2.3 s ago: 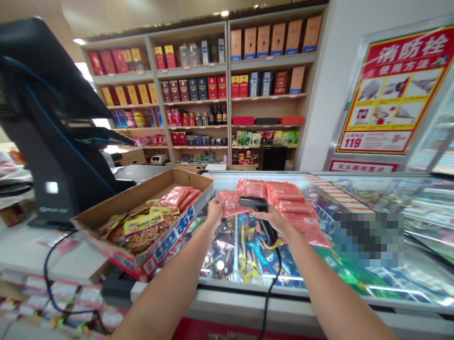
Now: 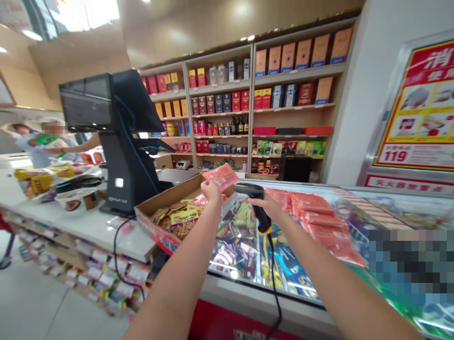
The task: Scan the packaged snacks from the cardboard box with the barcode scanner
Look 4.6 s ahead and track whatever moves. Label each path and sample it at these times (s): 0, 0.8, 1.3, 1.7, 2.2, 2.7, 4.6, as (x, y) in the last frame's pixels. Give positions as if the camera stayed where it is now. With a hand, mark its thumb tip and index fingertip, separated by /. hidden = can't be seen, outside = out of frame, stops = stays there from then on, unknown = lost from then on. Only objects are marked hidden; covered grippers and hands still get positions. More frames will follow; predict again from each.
black and yellow barcode scanner: (257, 200) (303, 204) (309, 206) (305, 207) (299, 210) (292, 235) (255, 189)
pink snack packet: (279, 193) (279, 193) (282, 193) (274, 202) (267, 213) (264, 216) (196, 189)
pink snack packet: hidden hidden hidden (268, 214) (265, 223) stops
pink snack packet: hidden hidden hidden (271, 216) (270, 230) (266, 214) (266, 214)
right hand: (248, 201)/(249, 203) (296, 203)/(296, 208) (300, 205)/(298, 211) (297, 206)/(296, 214) (291, 208)/(292, 212) (286, 235)/(283, 237) (247, 192)/(249, 190)

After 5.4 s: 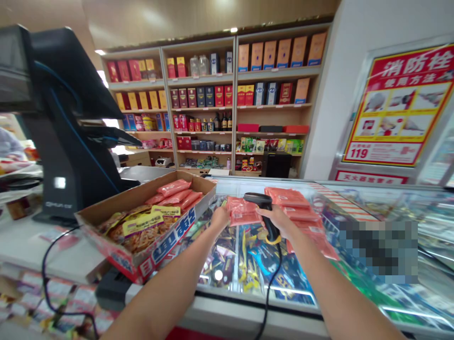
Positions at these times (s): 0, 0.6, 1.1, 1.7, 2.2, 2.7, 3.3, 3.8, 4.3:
black and yellow barcode scanner: (265, 209) (258, 212) (259, 213) (233, 191) (259, 201) (264, 209) (265, 208) (267, 206) (268, 205)
pink snack packet: (240, 207) (230, 196) (230, 197) (188, 185) (190, 193) stops
pink snack packet: (245, 218) (245, 218) (245, 218) (245, 218) (245, 218) (244, 208) (241, 206) (235, 195) (235, 194)
left hand: (229, 207)/(227, 212) (218, 199)/(219, 204) (217, 199)/(219, 203) (177, 180)/(174, 176) (224, 194)/(221, 190) (232, 208)/(229, 213) (230, 206)/(228, 209) (223, 199)/(222, 204) (223, 199)/(222, 204)
right hand: (254, 210)/(261, 214) (249, 219)/(254, 222) (249, 217)/(254, 220) (222, 194)/(228, 198) (248, 203)/(254, 208) (253, 210)/(260, 216) (254, 209)/(260, 214) (258, 207)/(263, 213) (258, 208)/(264, 216)

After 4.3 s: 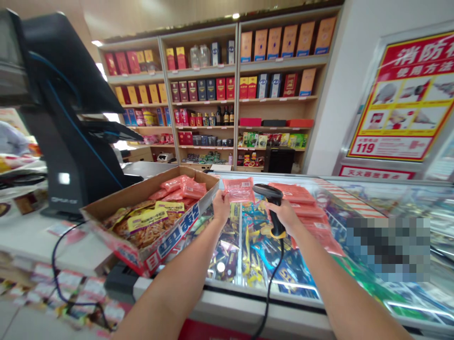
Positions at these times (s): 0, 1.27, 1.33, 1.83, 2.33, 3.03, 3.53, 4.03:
black and yellow barcode scanner: (273, 201) (351, 190) (355, 190) (306, 183) (268, 189) (284, 188) (266, 200) (261, 205)
pink snack packet: (239, 190) (197, 187) stops
pink snack packet: hidden (293, 192) (293, 192) (288, 188) (251, 193) (244, 198) (234, 189) (235, 186)
pink snack packet: hidden hidden hidden (282, 184) (248, 185) (260, 184) stops
pink snack packet: (321, 237) (321, 237) (321, 237) (308, 230) (264, 238) (246, 245) stops
left hand: (226, 195)/(225, 199) (316, 220)/(292, 194) (334, 235)/(311, 196) (315, 232)/(301, 205) (267, 243)/(260, 210) (234, 197)/(228, 206) (228, 190)/(221, 197) (230, 192)/(223, 198)

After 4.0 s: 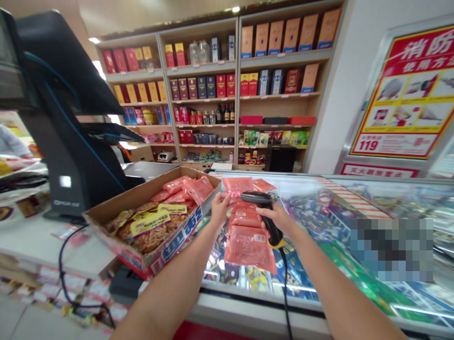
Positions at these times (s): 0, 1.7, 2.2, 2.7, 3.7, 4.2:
black and yellow barcode scanner: (265, 208) (299, 189) (294, 190) (282, 195) (259, 206) (258, 209)
pink snack packet: (238, 187) (177, 178) stops
pink snack packet: (263, 185) (263, 185) (259, 180) (255, 175) (234, 186) (234, 187)
left hand: (232, 194)/(225, 199) (264, 178)/(260, 179) unknown
right hand: (255, 210)/(258, 212) (292, 187)/(289, 189) (286, 190)/(283, 201) unknown

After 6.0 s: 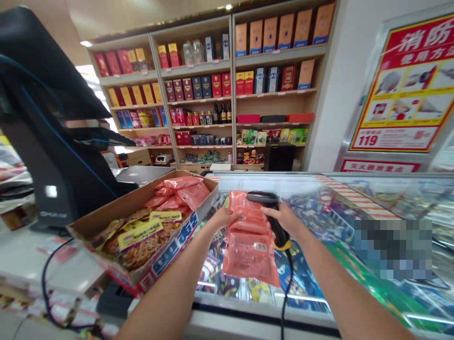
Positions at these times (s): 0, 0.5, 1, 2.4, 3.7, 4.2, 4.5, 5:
black and yellow barcode scanner: (270, 208) (268, 210) (259, 218) (212, 189) (268, 211) (268, 214) stops
pink snack packet: hidden (243, 211) (228, 196) (181, 177) stops
pink snack packet: hidden hidden hidden hidden (244, 203) (239, 192) stops
right hand: (259, 209)/(264, 213) (257, 212)/(261, 215) (251, 220)/(255, 224) (200, 190)/(205, 194) (258, 213)/(262, 215) (257, 215)/(258, 214) stops

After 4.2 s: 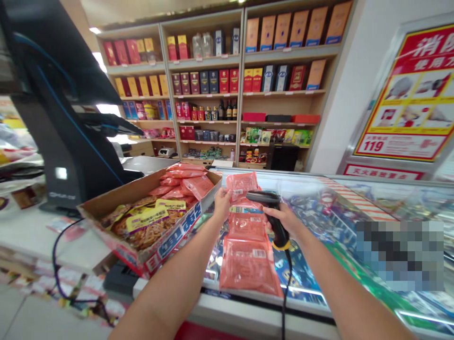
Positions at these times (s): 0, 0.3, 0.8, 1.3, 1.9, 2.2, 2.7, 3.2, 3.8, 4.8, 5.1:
black and yellow barcode scanner: (271, 208) (269, 209) (270, 209) (251, 191) (262, 202) (281, 200) (277, 208) (280, 208) (281, 209) (202, 196) (224, 200)
pink snack packet: (243, 186) (243, 186) (242, 186) (201, 169) (199, 181) stops
pink snack packet: (245, 207) (245, 207) (245, 207) (245, 207) (245, 207) (245, 207) (250, 196) (247, 192) (247, 194) (146, 177) (129, 210)
right hand: (261, 208)/(261, 208) (260, 211)/(263, 211) (260, 210)/(261, 210) (243, 194)/(246, 199) (254, 201)/(255, 205) (271, 199)/(271, 202) (268, 207)/(269, 210) (271, 206)/(274, 212) (270, 207)/(274, 214) (189, 199)/(196, 203) (213, 200)/(217, 206)

